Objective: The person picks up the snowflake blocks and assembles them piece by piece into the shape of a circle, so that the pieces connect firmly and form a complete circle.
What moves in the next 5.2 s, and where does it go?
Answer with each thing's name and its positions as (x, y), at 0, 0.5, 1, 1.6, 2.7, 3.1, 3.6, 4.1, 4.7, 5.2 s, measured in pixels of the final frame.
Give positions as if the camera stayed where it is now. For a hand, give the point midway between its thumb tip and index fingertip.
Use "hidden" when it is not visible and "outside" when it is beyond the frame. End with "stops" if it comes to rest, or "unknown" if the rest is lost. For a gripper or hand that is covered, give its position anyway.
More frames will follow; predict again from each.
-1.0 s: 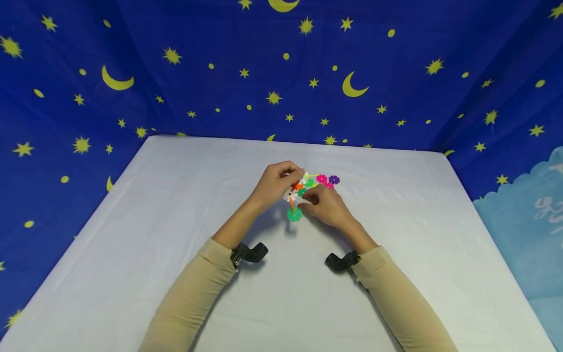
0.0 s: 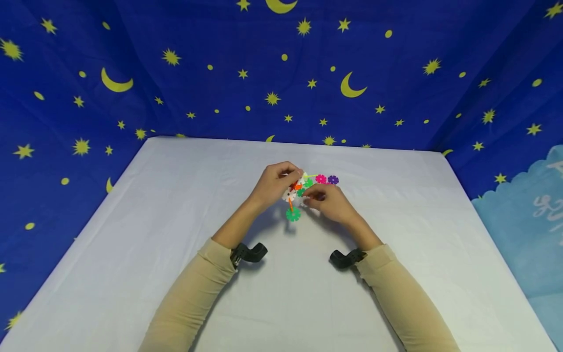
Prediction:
white snowflake block: (305, 199) (319, 181) (322, 176) (321, 177) (321, 179) (320, 181) (319, 181) (315, 182) (317, 176) (312, 180)
right hand: (302, 199) (316, 181) (322, 174) (320, 173) (319, 175) (318, 175) (317, 177) (315, 178) (319, 172) (314, 175)

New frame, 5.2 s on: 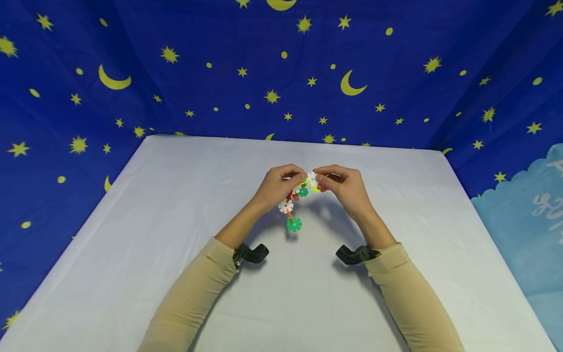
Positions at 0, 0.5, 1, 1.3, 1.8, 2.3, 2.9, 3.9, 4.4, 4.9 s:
pink snowflake block: (327, 187) (327, 187) (327, 187) (327, 187) (327, 187) (326, 186) (327, 188) (329, 183) (328, 177) (321, 174)
right hand: (314, 174) (315, 173) (320, 173) (324, 174) (329, 182) (327, 185) (328, 188) (328, 183) (326, 177) (321, 176)

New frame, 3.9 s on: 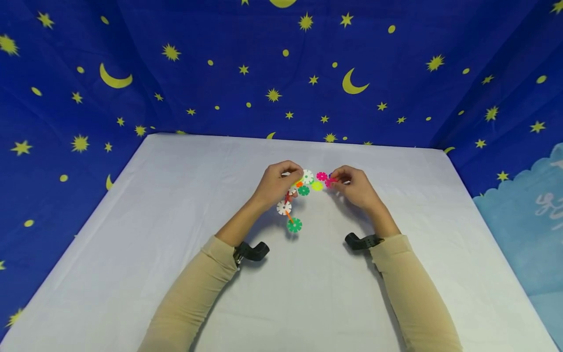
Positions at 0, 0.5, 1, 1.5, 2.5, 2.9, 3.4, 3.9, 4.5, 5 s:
pink snowflake block: (331, 182) (330, 176) (323, 174) (318, 176) (315, 176) (310, 177) stops
right hand: (329, 182) (328, 176) (323, 175) (318, 176) (315, 176) (309, 179) (307, 181) (307, 179) (308, 176) (312, 169)

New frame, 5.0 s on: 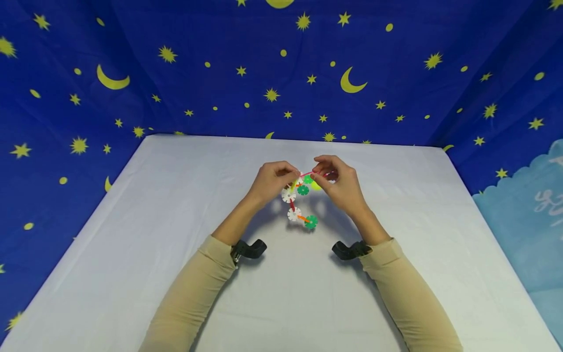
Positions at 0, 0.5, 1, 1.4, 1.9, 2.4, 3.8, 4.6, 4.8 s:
yellow snowflake block: (316, 186) (316, 186) (315, 189) (317, 191) (319, 191) (321, 186) (319, 172) (314, 175) (314, 177)
right hand: (311, 168) (315, 180) (316, 193) (317, 193) (318, 189) (319, 183) (319, 167) (314, 172) (314, 173)

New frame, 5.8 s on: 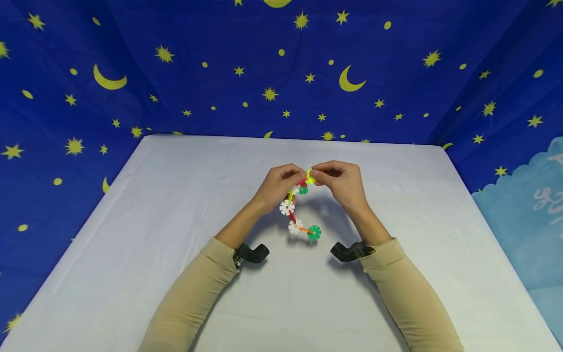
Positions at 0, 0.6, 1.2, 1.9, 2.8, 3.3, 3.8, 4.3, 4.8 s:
purple snowflake block: (332, 174) (332, 174) (332, 174) (332, 175) (330, 175) (328, 173) (322, 174) (318, 175) (314, 177)
right hand: (310, 171) (322, 169) (336, 170) (331, 173) (331, 174) (328, 172) (323, 174) (317, 177) (314, 180)

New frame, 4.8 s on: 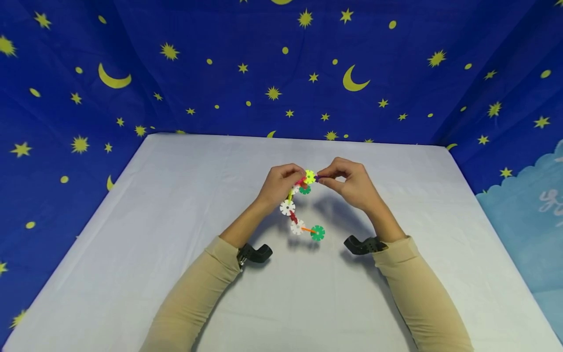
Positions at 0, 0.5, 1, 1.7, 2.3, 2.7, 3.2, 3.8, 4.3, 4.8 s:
chain of snowflake blocks: (288, 207) (290, 210) (290, 207) (295, 209) stops
right hand: (317, 179) (318, 180) (317, 177) (319, 174) (320, 171) (326, 167) (328, 164) (321, 172) stops

